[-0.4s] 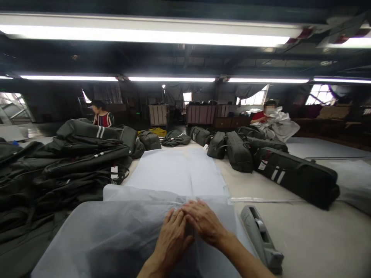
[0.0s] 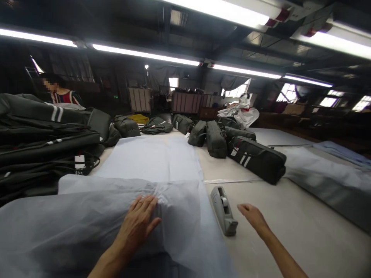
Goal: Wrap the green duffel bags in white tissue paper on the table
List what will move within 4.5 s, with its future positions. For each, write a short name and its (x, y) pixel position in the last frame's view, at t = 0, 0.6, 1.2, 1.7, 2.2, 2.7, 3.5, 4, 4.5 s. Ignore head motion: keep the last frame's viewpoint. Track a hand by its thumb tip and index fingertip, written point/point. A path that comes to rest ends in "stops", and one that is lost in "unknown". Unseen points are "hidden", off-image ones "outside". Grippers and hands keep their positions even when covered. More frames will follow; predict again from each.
green duffel bag wrapped in white tissue: (93, 232) (101, 229) (109, 225) (113, 217) (112, 219) (116, 218) (119, 212) (123, 213) (118, 213)
strip of clear tape: hidden hidden hidden hidden (226, 201) (229, 213) (235, 231) outside hidden

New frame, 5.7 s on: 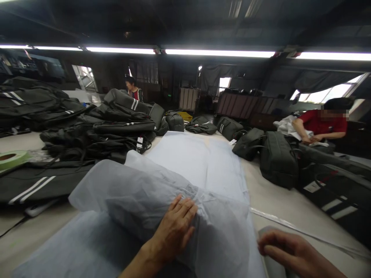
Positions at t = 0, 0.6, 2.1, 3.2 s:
green duffel bag wrapped in white tissue: (162, 208) (158, 204) (107, 192) (113, 180)
left hand: (191, 227)/(201, 209) (197, 226)/(198, 208) (102, 167)/(115, 169) (99, 177)/(104, 178)
right hand: (263, 252)/(261, 256) (198, 203)/(198, 199) (120, 175)/(125, 168) (125, 168)/(129, 173)

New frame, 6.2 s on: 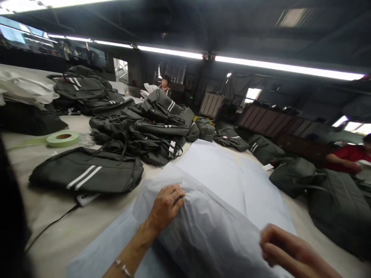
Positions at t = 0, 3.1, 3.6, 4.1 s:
green duffel bag wrapped in white tissue: (206, 232) hidden outside outside

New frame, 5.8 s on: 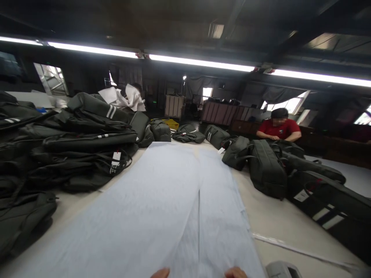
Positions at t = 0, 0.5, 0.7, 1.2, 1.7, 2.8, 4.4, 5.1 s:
white tissue paper sheet: hidden (151, 208) (149, 204) (154, 197) (153, 197) (147, 212) (148, 210) (150, 199)

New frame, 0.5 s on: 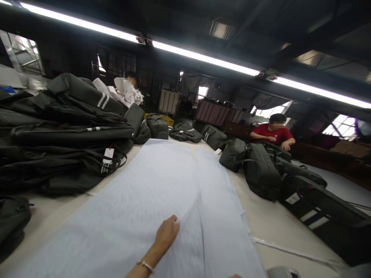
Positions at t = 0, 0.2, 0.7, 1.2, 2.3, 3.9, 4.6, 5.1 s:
white tissue paper sheet: (148, 212) (146, 208) (151, 199) (150, 200) (143, 216) (144, 215) (146, 201) (146, 210)
left hand: (175, 227)/(178, 227) (177, 231)/(179, 225) (159, 227)/(164, 206) (164, 244)/(175, 219) outside (190, 219)/(183, 200) (168, 216)/(172, 214) (163, 224)/(166, 226)

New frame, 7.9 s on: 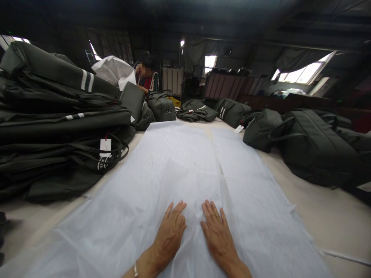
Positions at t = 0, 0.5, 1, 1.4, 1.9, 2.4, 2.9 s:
white tissue paper sheet: (154, 220) (156, 222) (156, 222) (157, 221) (161, 228) (153, 223) (157, 223)
left hand: (180, 222)/(186, 225) (190, 224)/(193, 222) (189, 225)/(195, 224) (190, 225)/(197, 223) (194, 224)/(200, 218) (199, 230)/(201, 212) (199, 228)/(200, 210)
right hand: (204, 222)/(202, 205) (205, 223)/(203, 206) (207, 222)/(204, 206) (211, 218)/(207, 203) (235, 209)/(228, 203) unknown

